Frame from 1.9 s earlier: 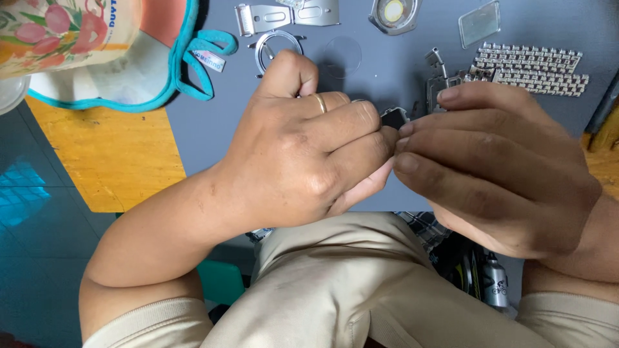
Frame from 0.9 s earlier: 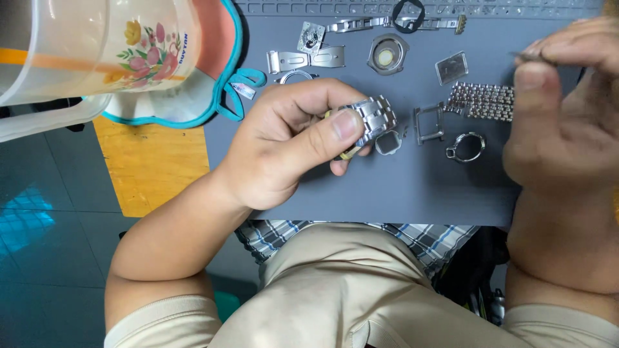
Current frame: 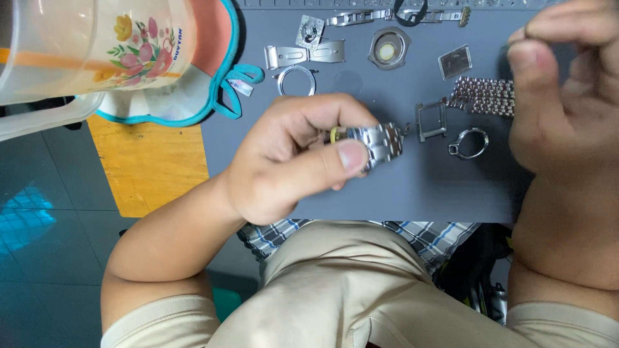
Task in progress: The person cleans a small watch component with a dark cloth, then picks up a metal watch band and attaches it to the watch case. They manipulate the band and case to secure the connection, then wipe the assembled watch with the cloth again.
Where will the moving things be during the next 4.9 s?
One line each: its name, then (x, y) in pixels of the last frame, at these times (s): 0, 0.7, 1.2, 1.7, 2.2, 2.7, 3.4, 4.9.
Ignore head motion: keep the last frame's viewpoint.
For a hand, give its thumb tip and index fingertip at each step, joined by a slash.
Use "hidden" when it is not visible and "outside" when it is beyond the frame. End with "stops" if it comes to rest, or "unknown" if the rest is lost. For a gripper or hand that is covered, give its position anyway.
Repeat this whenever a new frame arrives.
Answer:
steel link watch with yellow stripe: (368, 143) (394, 157) (396, 152) (397, 148) (393, 174) (383, 148) (348, 156) (351, 164)
small pointed metal tool bit: (515, 42) (397, 190) (394, 187) (392, 183) hidden hidden (513, 59) (513, 59)
left hand: (363, 155)/(370, 158) (392, 180)/(379, 177) (392, 180)/(376, 178) (391, 180)/(368, 180) (390, 187)/(382, 176) (377, 145)/(362, 162) (334, 169)/(354, 159) (322, 179)/(316, 160)
right hand: (532, 38)/(537, 33) (403, 199)/(408, 184) (401, 195)/(409, 178) (397, 192)/(401, 177) (461, 143)/(476, 138) (513, 42)/(536, 49) (384, 200)/(371, 165) (400, 135)/(407, 105)

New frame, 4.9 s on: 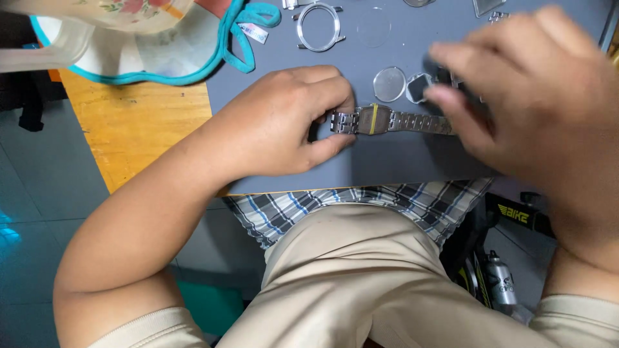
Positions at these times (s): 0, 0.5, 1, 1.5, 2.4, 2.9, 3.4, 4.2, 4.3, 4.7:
steel link watch with yellow stripe: (379, 120) (385, 117) (389, 119) (398, 123) (381, 123) (378, 128) (377, 128) (367, 124) stops
metal folding watch clasp: hidden hidden (415, 28) (450, 74) (440, 94) (420, 105) (392, 103) (396, 122) (402, 123) (397, 131)
left hand: (345, 141)/(340, 118) (347, 139)/(346, 114) (359, 131)/(350, 121) (379, 122)/(372, 127) (377, 135)/(371, 132) (373, 138)/(365, 138) (371, 137)/(372, 133) (371, 139)/(368, 130) stops

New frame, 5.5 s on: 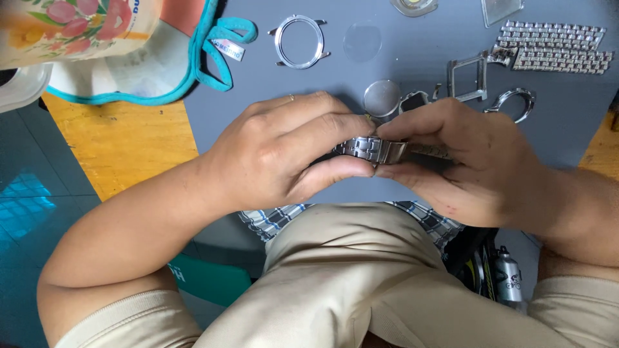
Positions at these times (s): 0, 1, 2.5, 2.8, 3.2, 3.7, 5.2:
steel link watch with yellow stripe: (363, 148) (366, 150) (418, 137) (403, 131) stops
metal folding watch clasp: (392, 152) (391, 152) (542, 210) (587, 240) (537, 239) (501, 281) hidden
left hand: (369, 173)/(370, 128) (369, 173)/(369, 129) (381, 151)/(380, 126) (446, 208)/(444, 179) (518, 246)/(504, 235) (469, 296)/(463, 284) (411, 319)/(422, 281)
right hand: (385, 178)/(394, 123) (386, 179)/(401, 124) (518, 219)/(555, 194) (550, 255)/(590, 221) (525, 259)/(583, 214) outside (517, 255)/(476, 249)

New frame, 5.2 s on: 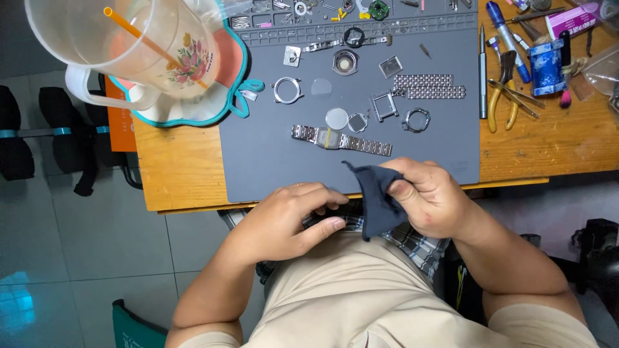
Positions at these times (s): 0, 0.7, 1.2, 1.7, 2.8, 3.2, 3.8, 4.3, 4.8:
dark cleaning cloth: (379, 196) (367, 193) (347, 185) (352, 194) (350, 187) (347, 185) (354, 186) (357, 205) (376, 193)
left hand: (340, 222)/(346, 205) (344, 210)/(348, 206) (334, 195)/(336, 197) (354, 205)/(348, 161) (344, 176)/(344, 170) (336, 174)/(332, 160) (339, 176)/(347, 166) (355, 185)/(362, 177) (358, 197)/(354, 180)
right hand: (390, 177)/(377, 188) (374, 173)/(374, 194) (358, 189)/(356, 199) (357, 186)/(369, 199) (373, 185)/(352, 175) (373, 187)/(361, 191) (376, 180)/(385, 199) (360, 195)/(357, 199) (379, 171)/(369, 193)

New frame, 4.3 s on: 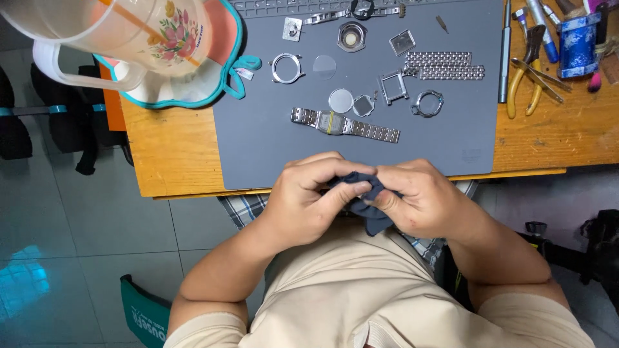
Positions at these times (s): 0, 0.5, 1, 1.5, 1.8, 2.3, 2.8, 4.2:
steel link watch with yellow stripe: (338, 124) (338, 124) (338, 124) (338, 124) (338, 124) (338, 124) (338, 124) (338, 104)
metal folding watch clasp: hidden (381, 169) (370, 185) (335, 176) (335, 156) (359, 73) (346, 74) (364, 65)
dark cleaning cloth: (368, 199) (387, 186) (386, 184) hidden hidden hidden hidden hidden
left hand: (367, 179)/(374, 170) (369, 193)/(365, 173) (374, 198)/(376, 169) (344, 192)/(334, 163) (336, 180)/(325, 150) (353, 94)/(344, 64) (351, 76)/(346, 51) (320, 95)/(298, 89)
right hand: (370, 188)/(367, 191) (392, 162)/(379, 185) (396, 181)/(383, 190) unknown

